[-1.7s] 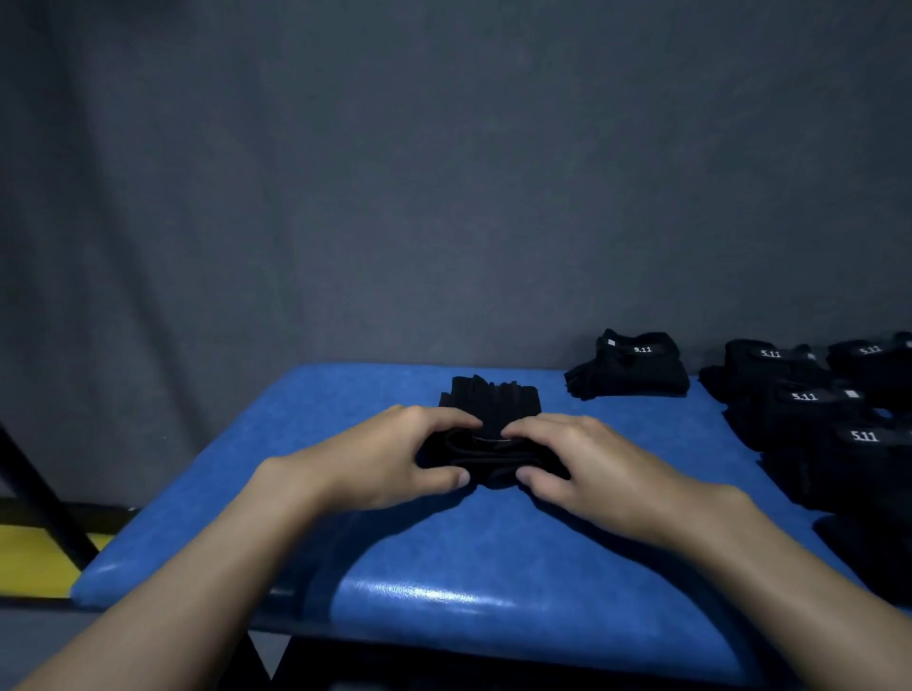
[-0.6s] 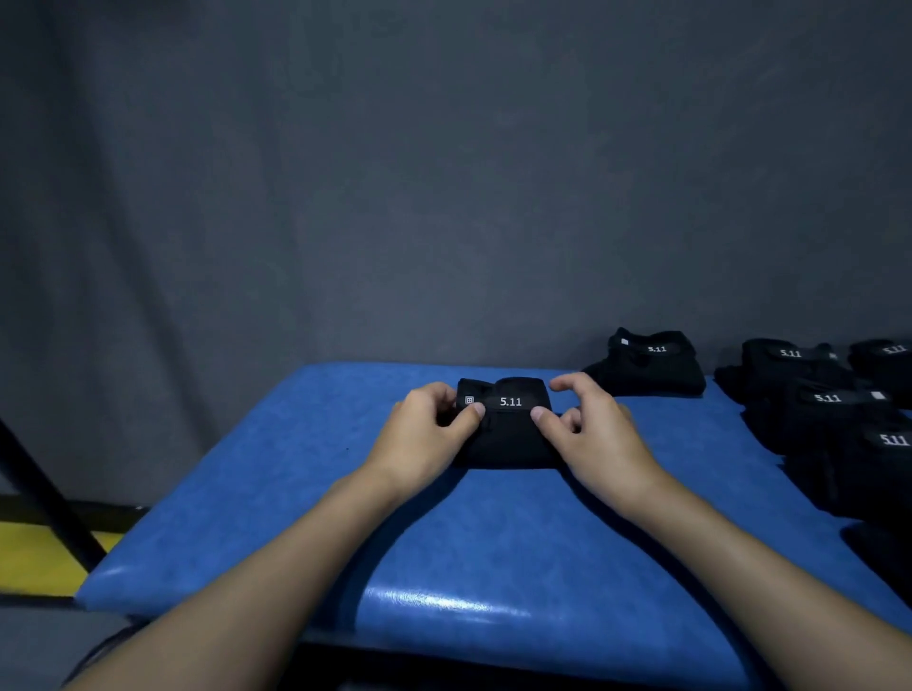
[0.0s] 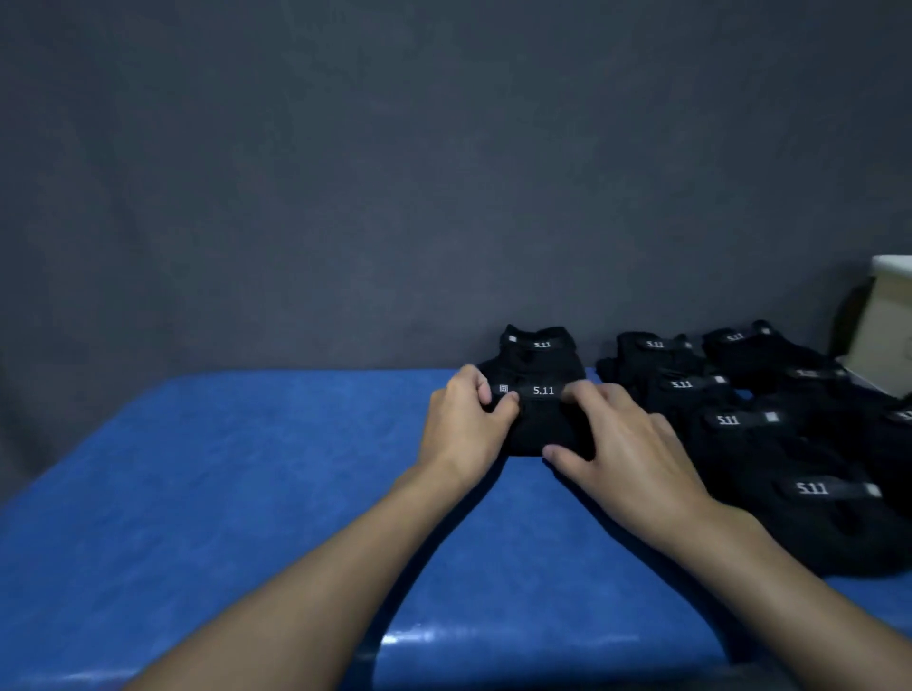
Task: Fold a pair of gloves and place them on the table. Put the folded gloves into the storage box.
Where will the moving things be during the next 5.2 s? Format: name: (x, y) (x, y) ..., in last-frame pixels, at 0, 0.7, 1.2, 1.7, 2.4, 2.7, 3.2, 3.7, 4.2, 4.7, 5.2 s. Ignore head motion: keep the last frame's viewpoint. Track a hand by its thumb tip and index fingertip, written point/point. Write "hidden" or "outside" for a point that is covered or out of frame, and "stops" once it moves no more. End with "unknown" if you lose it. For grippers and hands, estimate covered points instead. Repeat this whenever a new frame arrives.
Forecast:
black 5.11 glove pair: (539, 415) (533, 405) (466, 395) stops
left hand: (511, 389)/(482, 402) (553, 404)/(521, 376) outside/(898, 431) outside outside outside outside outside outside outside outside
right hand: (540, 438)/(561, 392) (598, 425)/(594, 400) outside outside outside outside outside outside outside outside outside/(901, 349)

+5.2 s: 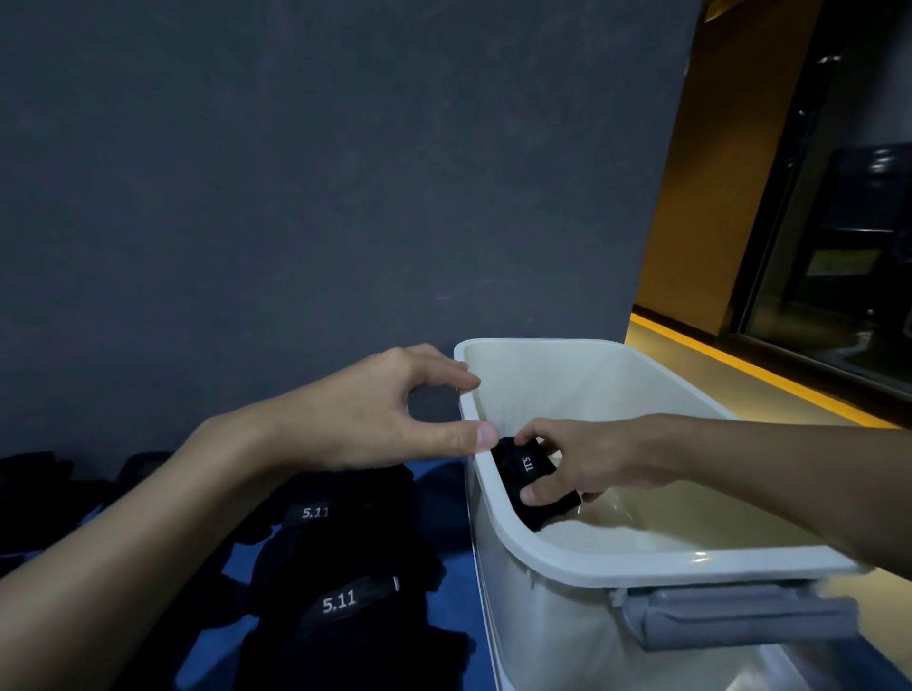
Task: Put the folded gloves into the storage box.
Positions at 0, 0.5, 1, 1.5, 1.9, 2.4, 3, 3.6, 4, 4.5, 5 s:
black 5.11 glove pair: (349, 631) (349, 631) (349, 631) (338, 672) (349, 690) (270, 580) (628, 359) (605, 460) (588, 478) (596, 477) (594, 483)
left hand: (496, 436)/(486, 378) (443, 412)/(452, 384) (244, 592)/(256, 550) (267, 683)/(265, 653) (272, 690)/(260, 677) (126, 576)/(144, 455) (619, 282)/(617, 248) (624, 409)/(626, 401) (610, 432)/(612, 424) (594, 446)/(596, 423) (583, 483)/(584, 442)
right hand: (517, 498)/(511, 448) (559, 447)/(545, 407) (293, 629)/(278, 598) (327, 637)/(365, 617) outside/(366, 588) (253, 590)/(294, 482) (620, 373)/(640, 325) (690, 448)/(679, 359) (690, 449)/(678, 360) (723, 472)/(688, 381) (721, 482)/(697, 383)

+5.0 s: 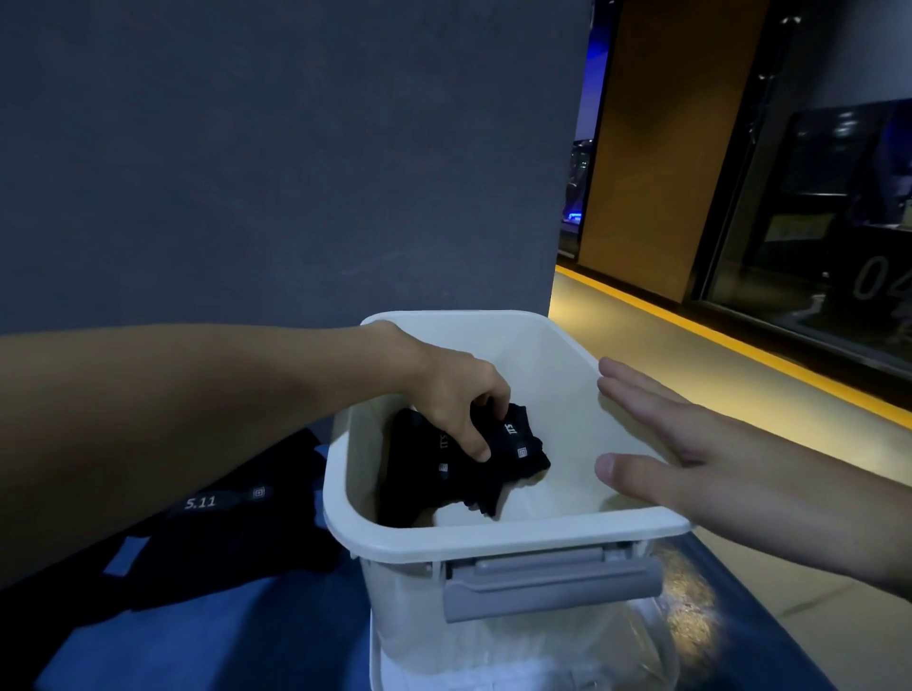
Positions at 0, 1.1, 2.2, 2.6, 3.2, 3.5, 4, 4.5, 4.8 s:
black 5.11 glove pair: (502, 456) (472, 426) stops
black 5.11 glove pair: outside outside outside hidden (249, 365) (425, 326) (421, 464) (419, 498) (418, 502)
left hand: (489, 456)/(498, 415) outside outside outside (275, 269)/(298, 177) (404, 286)/(397, 226) (348, 416)/(382, 361) (343, 423)/(379, 366) (342, 421)/(380, 365)
right hand: (586, 451)/(585, 352) outside outside outside (279, 317)/(309, 262) (457, 291)/(454, 258) (440, 457)/(429, 430) (434, 512)/(432, 485) (428, 498)/(425, 463)

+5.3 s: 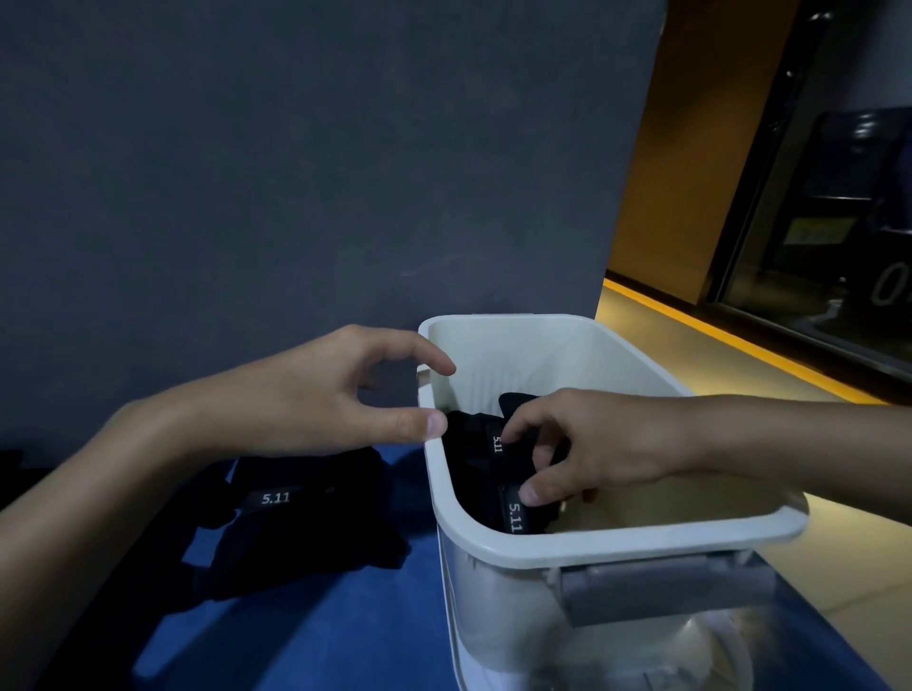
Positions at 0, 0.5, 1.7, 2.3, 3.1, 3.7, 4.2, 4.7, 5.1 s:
black 5.11 glove pair: outside outside outside outside (600, 336) (597, 480) (594, 493) (590, 494) (596, 486)
left hand: (447, 424)/(465, 369) (289, 389)/(309, 366) outside outside (602, 280)/(605, 234) (612, 450)/(627, 422) (603, 466)/(608, 442) (604, 472)/(624, 456) (610, 458)/(631, 435)
right hand: (513, 494)/(495, 437) (406, 354)/(416, 348) outside outside/(56, 455) (745, 287)/(679, 290) (682, 418)/(660, 349) (688, 457)/(662, 370) (681, 453)/(660, 372) (680, 451)/(661, 369)

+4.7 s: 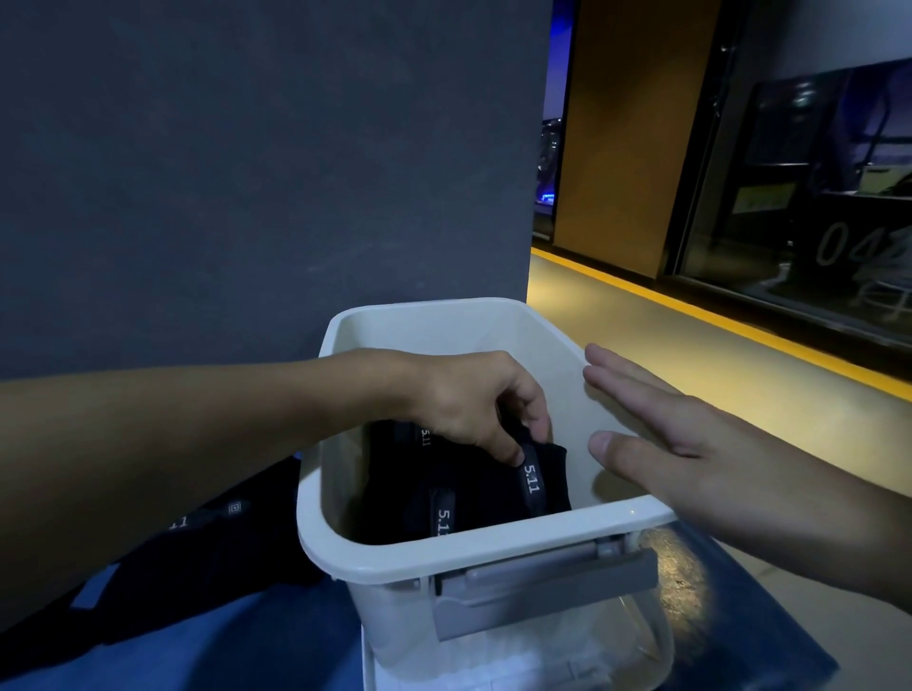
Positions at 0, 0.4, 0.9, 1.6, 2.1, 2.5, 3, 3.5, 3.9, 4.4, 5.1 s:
black 5.11 glove pair: (513, 482) (515, 474) (497, 467) stops
black 5.11 glove pair: (200, 558) (200, 558) (200, 558) (154, 577) (177, 587) (198, 607) (174, 636) (16, 631) outside outside (417, 355)
left hand: (525, 457)/(545, 438) (525, 442)/(547, 416) (370, 371)/(387, 358) outside/(29, 561) (85, 620)/(127, 563) (89, 620)/(88, 612) (66, 608)/(76, 604) outside outside (32, 244)/(42, 141) (328, 361)/(335, 335)
right hand: (582, 432)/(568, 349) (576, 430)/(567, 346) (453, 412)/(450, 306) (155, 539)/(191, 470) (185, 547)/(226, 534) (171, 605)/(232, 521) (151, 631)/(182, 584) (12, 617)/(44, 564) outside (101, 386)/(118, 255) (424, 345)/(446, 278)

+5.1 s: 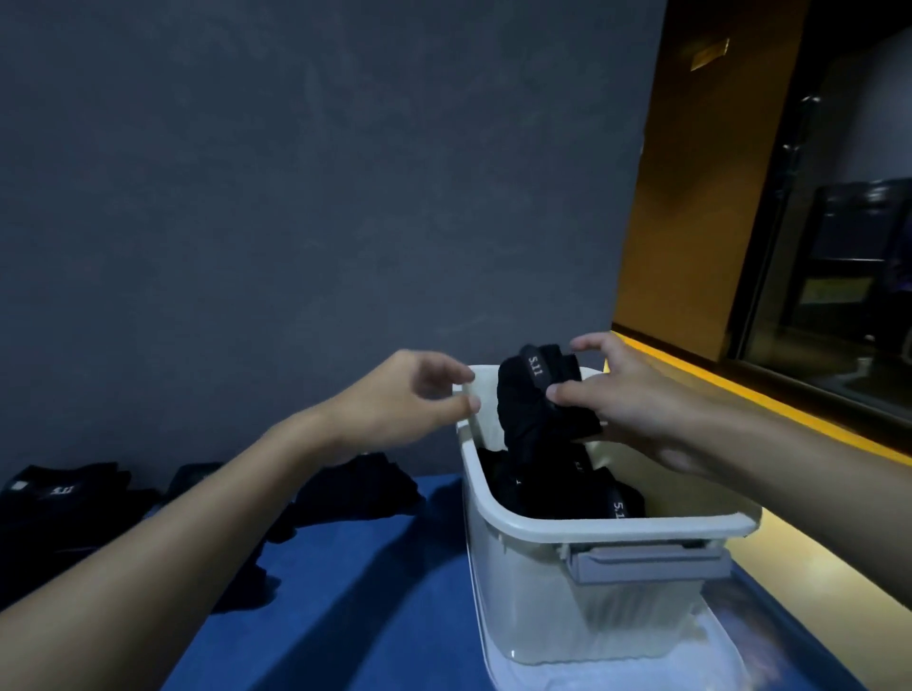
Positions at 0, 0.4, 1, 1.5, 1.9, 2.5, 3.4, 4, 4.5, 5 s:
black 5.11 glove pair: (542, 403) (508, 434) (510, 461) (508, 462) (508, 454) (512, 456) (521, 460) stops
black 5.11 glove pair: (235, 584) (235, 584) (235, 584) (235, 584) (235, 584) (235, 584) (189, 583) (196, 567) (291, 425) (548, 361)
left hand: (482, 401)/(480, 383) (475, 423)/(486, 416) (482, 432)/(494, 414) (481, 437)/(491, 410) (485, 426)/(481, 401) (241, 469)/(256, 459) (154, 561)/(129, 522) (187, 541)/(171, 480) (281, 388)/(275, 331) (543, 318)/(537, 282)
right hand: (545, 397)/(559, 349) (511, 425)/(516, 390) (496, 460)/(501, 426) (498, 458)/(505, 441) (498, 444)/(506, 414) (293, 449)/(302, 421) (196, 570)/(226, 544) (204, 564)/(230, 497) (311, 426)/(344, 376) (610, 363)/(612, 340)

